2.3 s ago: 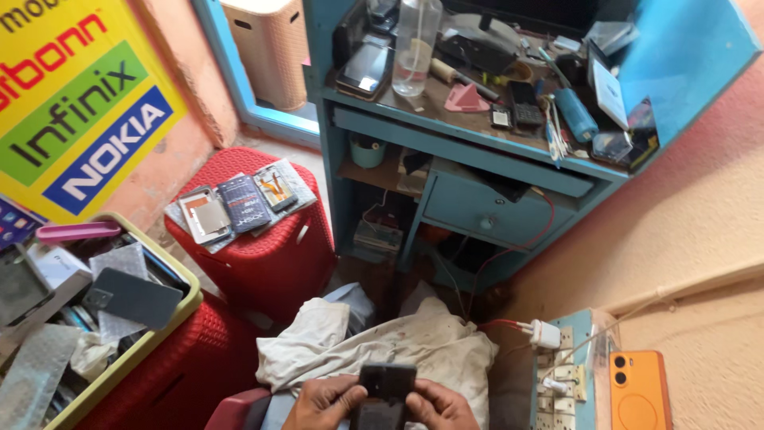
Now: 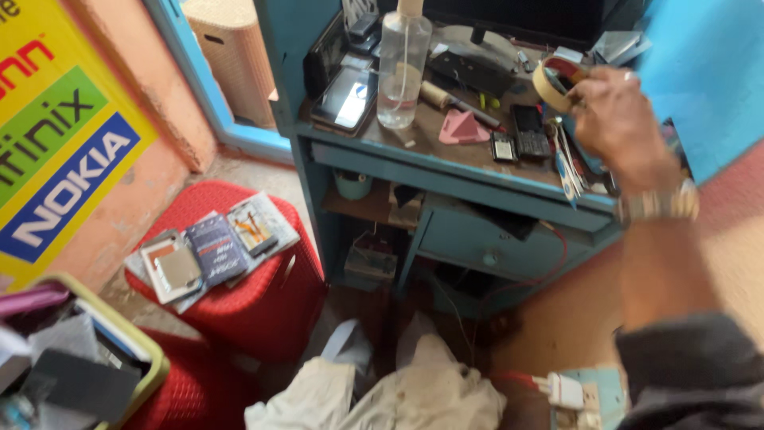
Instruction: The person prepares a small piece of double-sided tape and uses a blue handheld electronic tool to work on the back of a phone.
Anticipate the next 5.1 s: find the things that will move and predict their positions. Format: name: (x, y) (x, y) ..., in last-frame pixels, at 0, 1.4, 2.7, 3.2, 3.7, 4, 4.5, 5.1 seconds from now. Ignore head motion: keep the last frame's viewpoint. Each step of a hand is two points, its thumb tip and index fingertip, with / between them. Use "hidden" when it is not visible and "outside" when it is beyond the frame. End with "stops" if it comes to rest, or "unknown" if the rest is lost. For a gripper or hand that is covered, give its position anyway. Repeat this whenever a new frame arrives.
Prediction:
roll of cream double-sided tape: (557, 84) outside hidden hidden hidden outside (431, 411) (428, 420)
right hand: (573, 108)/(568, 98) outside unknown

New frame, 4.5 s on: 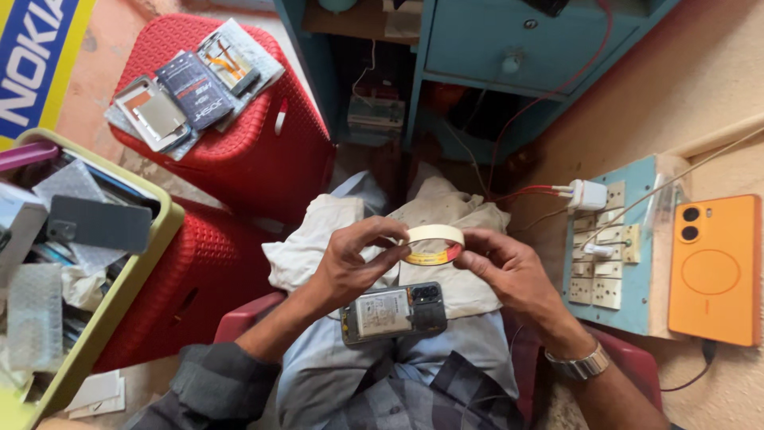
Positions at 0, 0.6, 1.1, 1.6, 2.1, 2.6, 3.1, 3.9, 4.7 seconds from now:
roll of cream double-sided tape: (432, 244) (430, 252) (441, 245) (436, 252) (435, 248) (436, 252) (440, 250) (431, 267) (442, 243)
left hand: (407, 252)/(407, 235) (408, 250)/(410, 240) (412, 255)/(411, 237) (419, 267)/(416, 253) (418, 268)/(407, 249) (419, 264)/(411, 243) (417, 265)/(408, 253) (405, 260)/(406, 253) (422, 272)/(419, 263)
right hand: (464, 256)/(454, 237) (453, 276)/(442, 245) (462, 254)/(457, 218) (456, 253)/(449, 230) (459, 248)/(446, 230) (460, 254)/(447, 238) (462, 254)/(448, 239) (444, 297)/(429, 286) (434, 284)/(430, 270)

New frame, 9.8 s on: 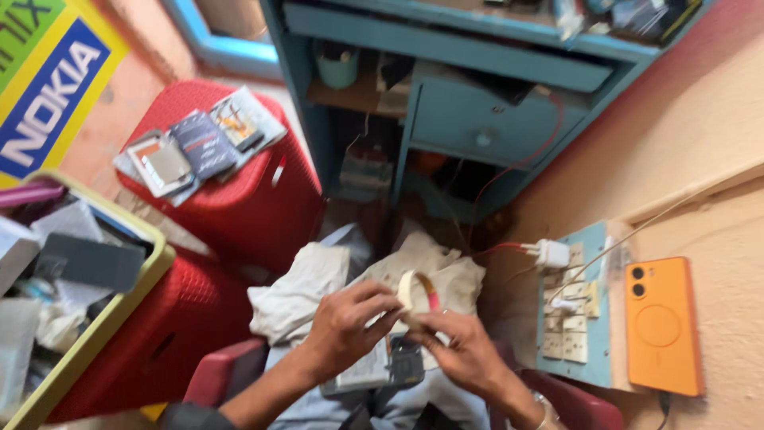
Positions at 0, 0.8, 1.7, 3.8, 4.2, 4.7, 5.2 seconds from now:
roll of cream double-sided tape: (418, 297) (381, 311) (361, 295) hidden (360, 294) (371, 412) (356, 423)
red-handled scissors: hidden hidden hidden outside outside (491, 300) (491, 405)
left hand: (399, 314)/(397, 305) (365, 298)/(361, 291) (342, 289)/(344, 279) unknown
right hand: (411, 336)/(407, 319) (417, 329)/(418, 296) outside outside outside (545, 360)/(512, 362) outside

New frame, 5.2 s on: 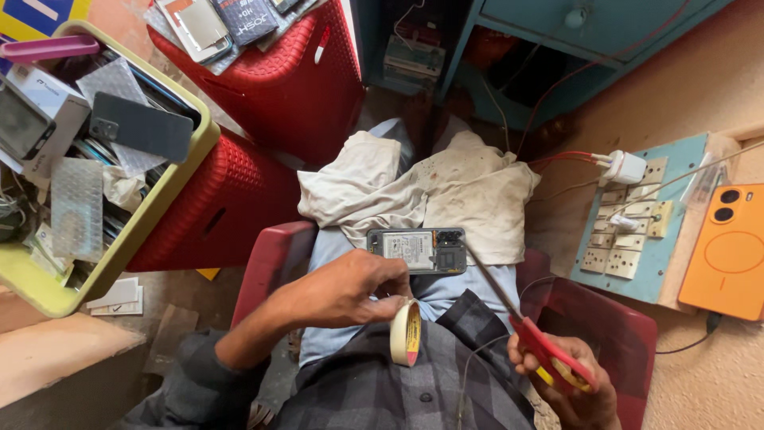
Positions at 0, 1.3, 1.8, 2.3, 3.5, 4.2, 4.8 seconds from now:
roll of cream double-sided tape: (406, 333) (417, 329) (419, 329) (419, 337) (418, 343) stops
red-handled scissors: (529, 328) (447, 280) (436, 295) (529, 291) (499, 318) stops
left hand: (405, 308)/(404, 298) (411, 293)/(404, 279) (414, 280)/(405, 265) (419, 281)/(409, 272) (420, 275)/(410, 275) (418, 268)/(407, 273) (422, 279)/(413, 272)
right hand: (586, 359)/(530, 355) (422, 311)/(429, 288) (422, 320)/(427, 292) (527, 333)/(522, 281) (525, 360)/(483, 311) (511, 349)/(479, 310) (522, 367)/(481, 316)

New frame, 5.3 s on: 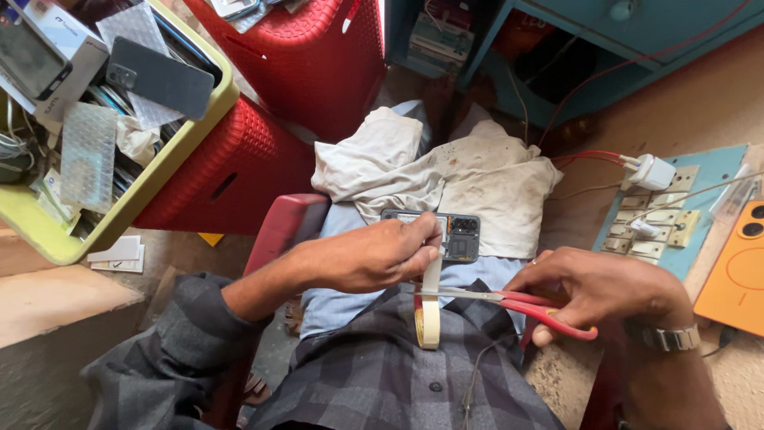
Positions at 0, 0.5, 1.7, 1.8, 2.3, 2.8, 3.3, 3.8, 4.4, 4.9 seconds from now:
roll of cream double-sided tape: (427, 320) (426, 323) (365, 269) (367, 269) (357, 263) stops
red-handled scissors: (509, 301) (504, 300) (505, 215) (506, 214) (503, 196) stops
small cut piece of tape: hidden (430, 267) (364, 221) (368, 219) (460, 222) (464, 221) (467, 220) (462, 223) stops
left hand: (437, 254)/(426, 248) (432, 245)/(422, 247) (361, 245)/(354, 211) (364, 248)/(356, 210) (441, 268)/(452, 223) (443, 257)/(455, 226) (459, 226)/(456, 228) (453, 218)/(447, 229) stops
right hand: (536, 349)/(497, 300) (530, 340)/(490, 299) (499, 241)/(525, 221) (500, 246)/(522, 228) (470, 235)/(477, 214) (481, 227)/(478, 231) (477, 218)/(477, 228) (470, 221)/(479, 231) stops

